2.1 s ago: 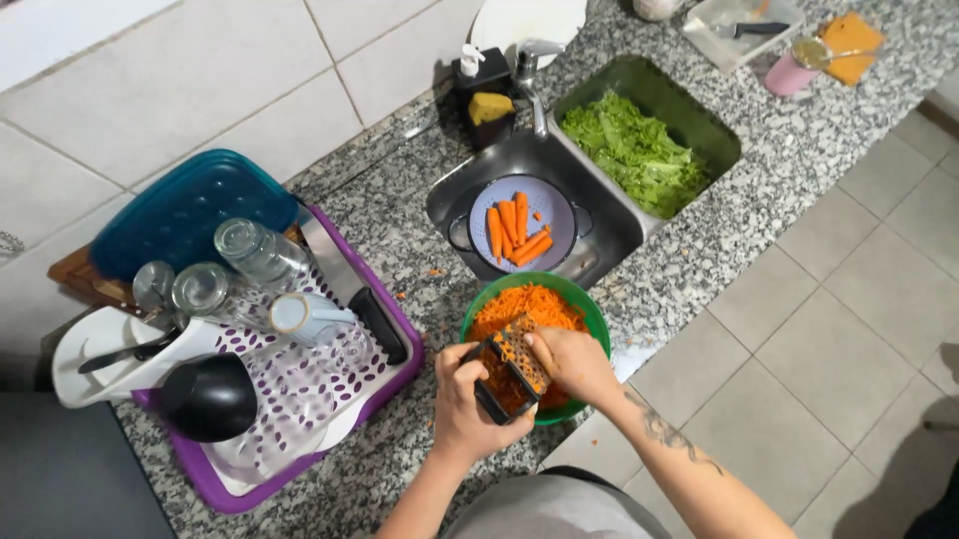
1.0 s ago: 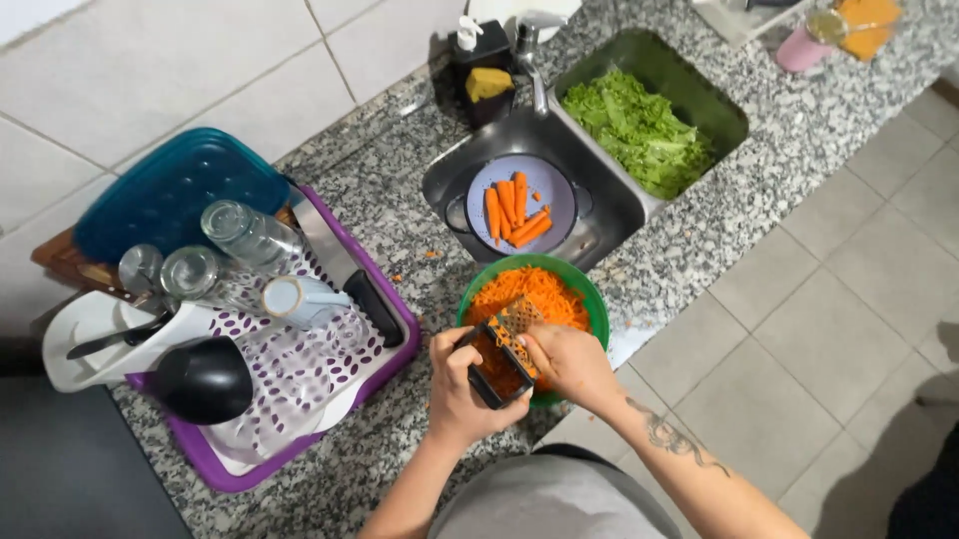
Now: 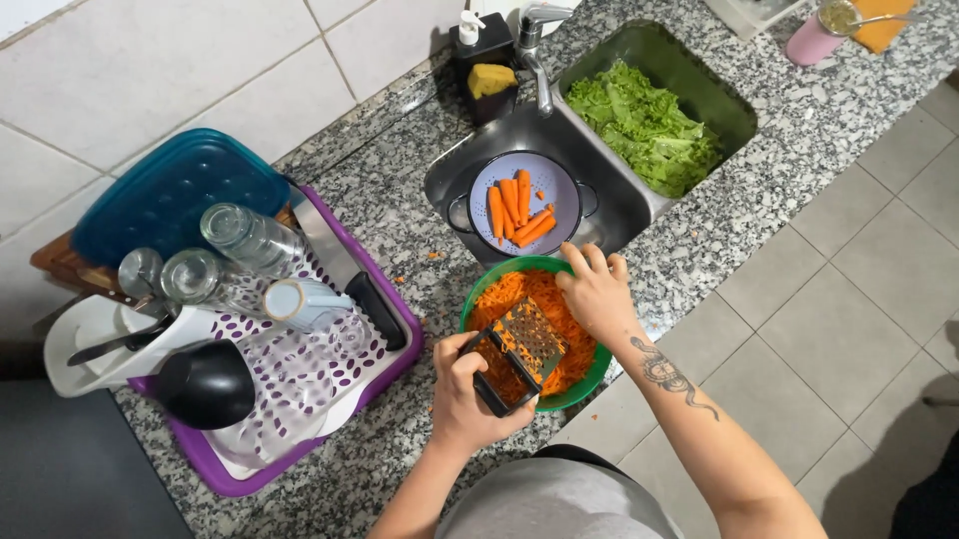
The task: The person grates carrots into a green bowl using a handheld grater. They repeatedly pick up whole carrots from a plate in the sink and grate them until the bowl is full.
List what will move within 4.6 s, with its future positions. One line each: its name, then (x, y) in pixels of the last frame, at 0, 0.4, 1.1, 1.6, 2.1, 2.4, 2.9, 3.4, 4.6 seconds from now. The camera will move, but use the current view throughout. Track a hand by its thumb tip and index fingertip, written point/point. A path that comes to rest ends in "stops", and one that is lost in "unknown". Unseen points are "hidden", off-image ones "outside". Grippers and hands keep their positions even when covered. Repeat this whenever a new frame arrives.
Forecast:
metal box grater with black handle: (514, 356) (512, 347) (513, 342) (514, 338) (538, 357) (535, 361) (513, 355) stops
peeled carrot: (509, 199) (509, 199) (541, 200) (569, 201) (602, 319) (566, 332) (570, 336) (561, 316) (542, 313)
right hand: (572, 282)/(569, 287) (562, 284)/(568, 280) (494, 185)/(508, 173) (584, 195)/(586, 182) (613, 317)/(616, 308) (563, 324)/(580, 329) (558, 328)/(580, 343) (567, 314)/(583, 322) (552, 308)/(569, 317)

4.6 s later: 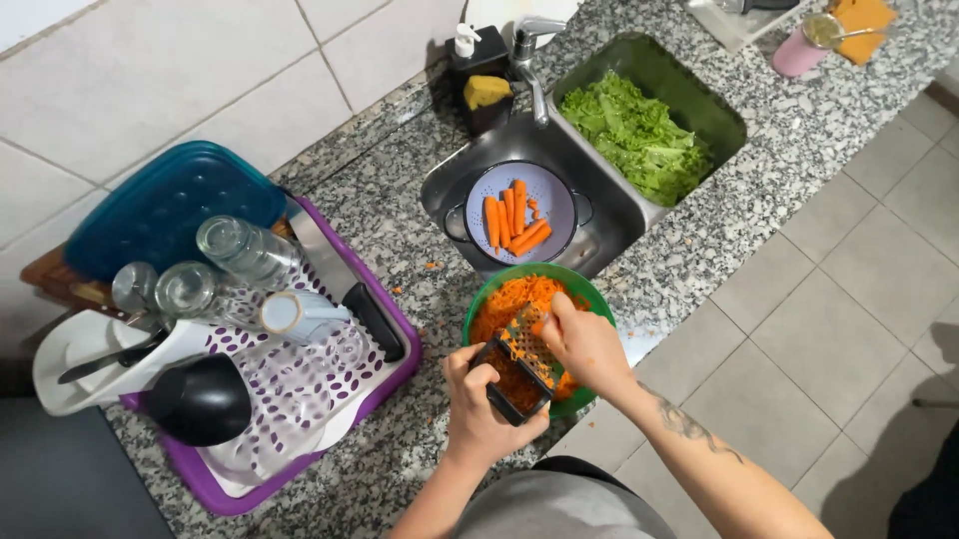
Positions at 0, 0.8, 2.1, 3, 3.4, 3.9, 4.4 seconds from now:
metal box grater with black handle: (517, 364) (515, 369) (510, 378) stops
peeled carrot: (541, 325) (534, 315) (533, 358) hidden hidden hidden hidden
left hand: (540, 403)/(493, 378) (538, 406)/(491, 382) (532, 414)/(488, 386) (533, 421)/(485, 393) (533, 414)/(485, 390) stops
right hand: (551, 319)/(568, 328) (543, 308)/(560, 318) (535, 347)/(556, 359) (534, 353)/(534, 344) (544, 324)/(546, 318) (528, 342)/(523, 336) (519, 331)/(518, 330)

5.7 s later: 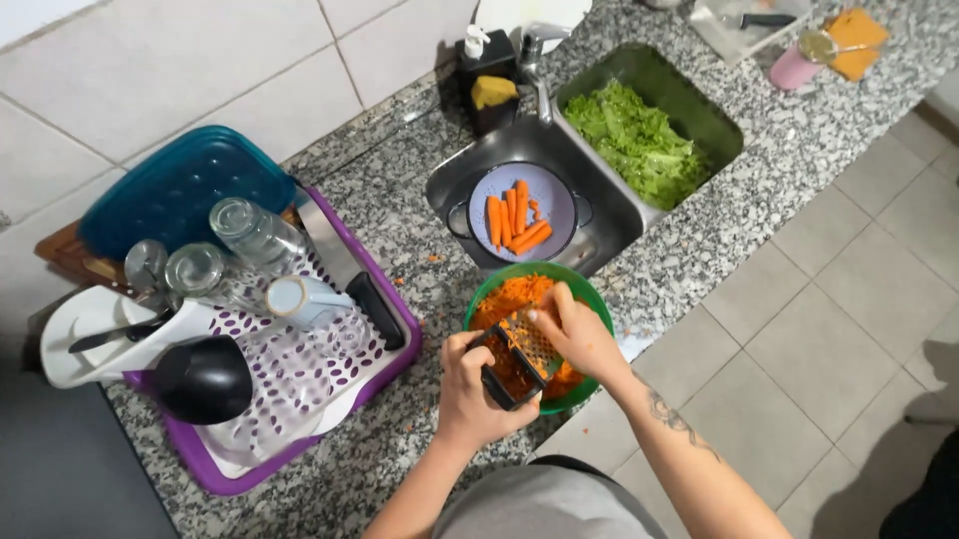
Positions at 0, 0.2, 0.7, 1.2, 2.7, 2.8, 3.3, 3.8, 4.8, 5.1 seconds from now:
peeled carrot: (533, 317) (550, 337) (558, 343) (534, 350) (547, 332) (548, 332) hidden hidden hidden hidden
right hand: (533, 310)/(549, 314) (548, 321)/(560, 338) (551, 337)/(558, 345) (533, 342)/(544, 353) (540, 331)/(549, 336) (541, 330)/(567, 340) (535, 319)/(559, 341) (522, 325)/(551, 351) (533, 314)/(555, 340) (528, 323)/(553, 348)

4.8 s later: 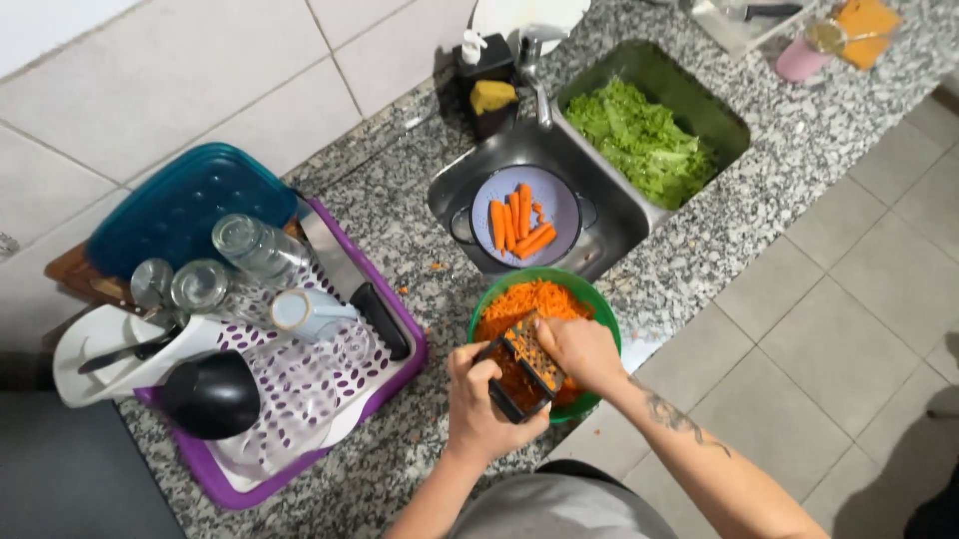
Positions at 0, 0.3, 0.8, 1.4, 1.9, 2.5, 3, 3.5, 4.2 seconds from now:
right hand: (537, 322)/(561, 348) (532, 331)/(559, 356) (535, 340)/(548, 354) (554, 359)/(553, 349) (576, 373)/(565, 363) (554, 348)/(567, 362) (542, 344)/(543, 352) (538, 349)/(560, 372) (535, 338)/(557, 361)

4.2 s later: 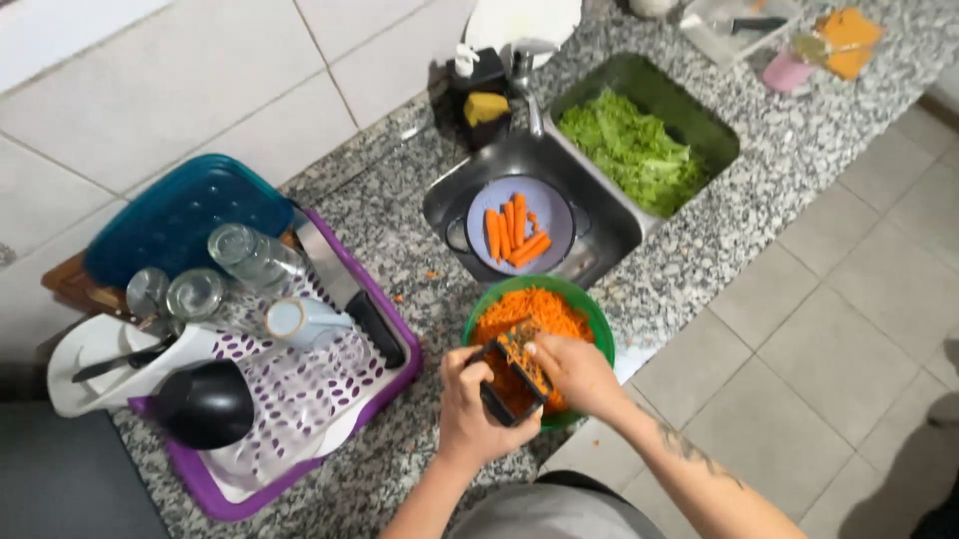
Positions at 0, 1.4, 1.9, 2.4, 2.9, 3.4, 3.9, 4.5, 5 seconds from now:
metal box grater with black handle: (511, 373) (515, 362) (521, 361) (525, 361) (531, 372) (522, 373) (522, 370) (519, 379) (513, 381)
long peeled carrot: (518, 217) (518, 217) (513, 193) (582, 235) (591, 359) (550, 358) (550, 322) (548, 320) (550, 330)
right hand: (528, 344)/(550, 367) (585, 232)/(561, 215) (508, 214)/(522, 197) (586, 210)/(594, 233) (600, 342)/(619, 365) (554, 323)/(575, 347) (551, 313)/(570, 335) (548, 316)/(563, 333) (530, 328)/(543, 345)

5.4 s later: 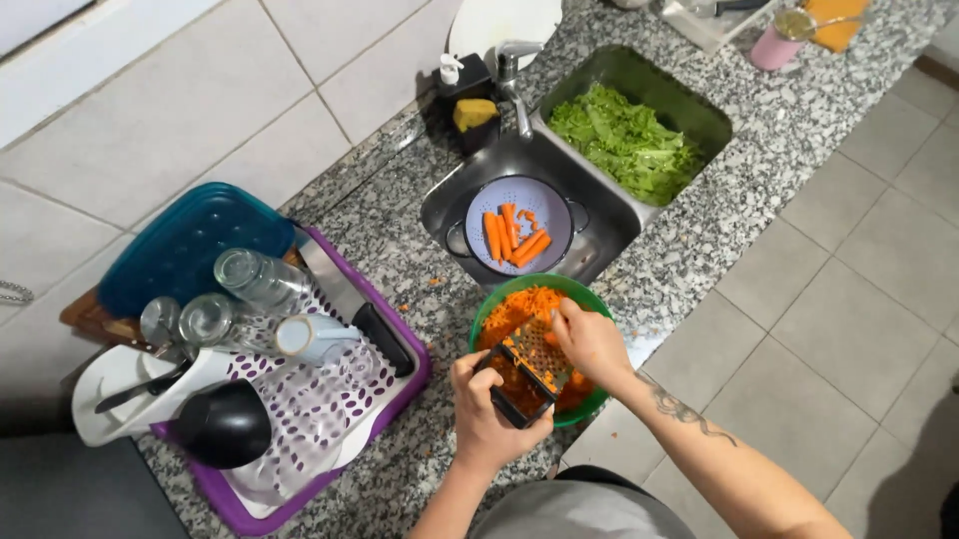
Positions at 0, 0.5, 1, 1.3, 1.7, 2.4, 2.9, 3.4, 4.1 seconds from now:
long peeled carrot: (551, 335) (541, 345) (541, 356) (549, 363) (557, 355) (530, 364) (544, 323) (547, 323) hidden
right hand: (552, 312)/(571, 332) (548, 319)/(567, 337) (543, 331)/(567, 349) (548, 329)/(571, 345) (561, 332)/(575, 347) (528, 337)/(550, 355) (541, 319)/(542, 319) (543, 318)/(544, 318) (513, 341)/(520, 344)

